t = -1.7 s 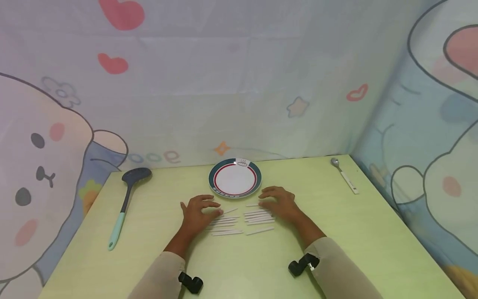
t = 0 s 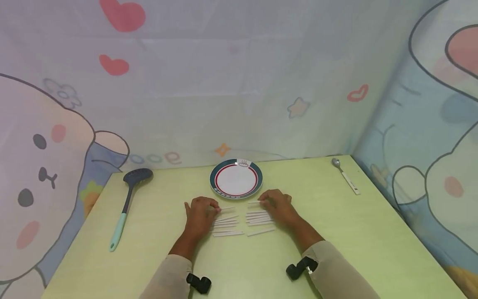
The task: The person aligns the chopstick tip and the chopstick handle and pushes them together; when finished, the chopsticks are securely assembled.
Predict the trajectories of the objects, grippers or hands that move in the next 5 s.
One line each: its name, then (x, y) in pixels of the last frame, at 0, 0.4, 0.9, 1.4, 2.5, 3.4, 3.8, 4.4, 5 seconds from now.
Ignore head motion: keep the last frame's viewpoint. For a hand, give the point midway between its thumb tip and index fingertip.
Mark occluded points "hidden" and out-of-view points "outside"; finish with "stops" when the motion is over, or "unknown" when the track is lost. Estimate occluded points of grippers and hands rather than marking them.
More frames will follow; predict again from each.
white chopstick handle: (259, 202) (258, 200) (256, 201) (254, 205) (250, 208) stops
left hand: (219, 206) (220, 202) (221, 200) (226, 204) (228, 207) (229, 207) stops
right hand: (258, 199) (258, 197) (253, 198) (250, 203) (246, 206) stops

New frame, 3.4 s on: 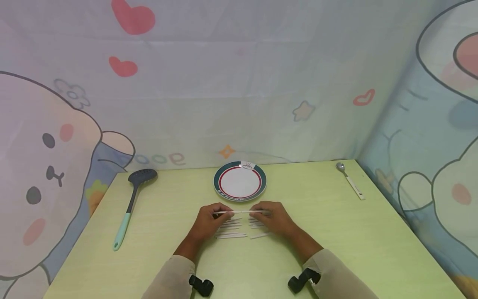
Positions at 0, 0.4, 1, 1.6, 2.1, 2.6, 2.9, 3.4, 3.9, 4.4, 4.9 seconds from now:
right hand: (249, 209) (247, 210) (246, 210) (247, 209) (256, 201) (260, 201) (260, 204) (261, 202) (260, 207) stops

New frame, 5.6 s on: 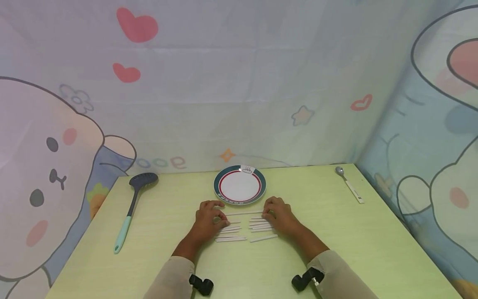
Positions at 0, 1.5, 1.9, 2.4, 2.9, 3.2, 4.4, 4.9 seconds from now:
white chopstick tip: (229, 223) (227, 213) (227, 210) (226, 213) (230, 217) (230, 217) (235, 217) (232, 215)
left hand: (226, 218) (227, 209) (229, 207) (231, 210) (234, 214) (234, 214) (239, 214) (229, 212)
right hand: (260, 212) (258, 207) (254, 208) (252, 211) (249, 213) (249, 213) (249, 213) (260, 208)

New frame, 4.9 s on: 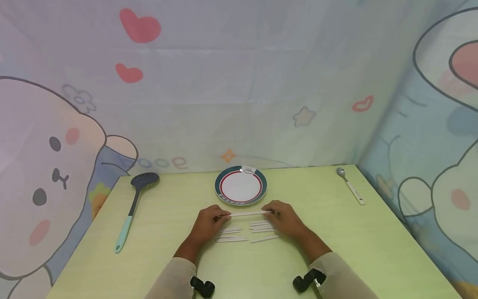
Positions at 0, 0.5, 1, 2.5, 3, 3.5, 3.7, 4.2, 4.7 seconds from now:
white chopstick tip: (229, 228) (229, 228) (229, 228) (228, 225) (227, 224) (226, 217) (226, 217) (231, 219) (233, 220)
white chopstick handle: (261, 223) (261, 223) (261, 223) (262, 219) (262, 219) (260, 214) (257, 214) (257, 217) (255, 219)
left hand: (230, 212) (225, 213) (224, 214) (225, 220) (225, 219) (226, 214) (226, 213) (231, 215) (232, 216)
right hand: (260, 209) (262, 210) (263, 210) (261, 215) (261, 213) (257, 210) (255, 210) (253, 214) (251, 216)

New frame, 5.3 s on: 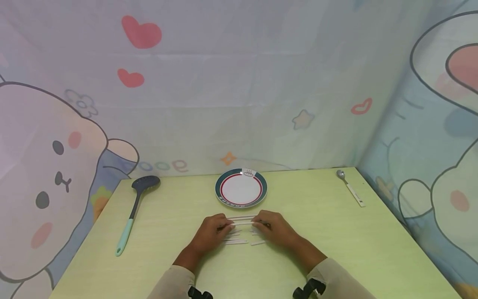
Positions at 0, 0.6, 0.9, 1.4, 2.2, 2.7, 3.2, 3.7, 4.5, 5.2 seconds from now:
white chopstick tip: (230, 232) (230, 232) (230, 232) (230, 232) (230, 232) (230, 232) (230, 232) (230, 232) (228, 228) (226, 223)
left hand: (233, 221) (234, 220) (235, 221) (235, 221) (225, 217) (222, 218) (221, 219) (224, 223) (224, 224) (222, 218)
right hand: (250, 219) (249, 220) (249, 220) (247, 221) (258, 215) (261, 214) (263, 214) (261, 217) stops

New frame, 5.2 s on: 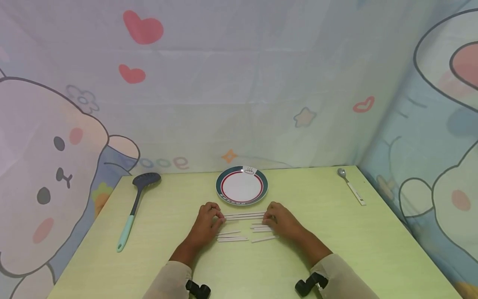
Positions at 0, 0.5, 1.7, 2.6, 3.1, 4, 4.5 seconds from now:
white chopstick handle: (262, 224) (263, 225) (257, 216) (254, 221) stops
left hand: (223, 215) (223, 213) (227, 213) (233, 218) stops
right hand: (261, 217) (261, 218) (258, 213) (250, 218) stops

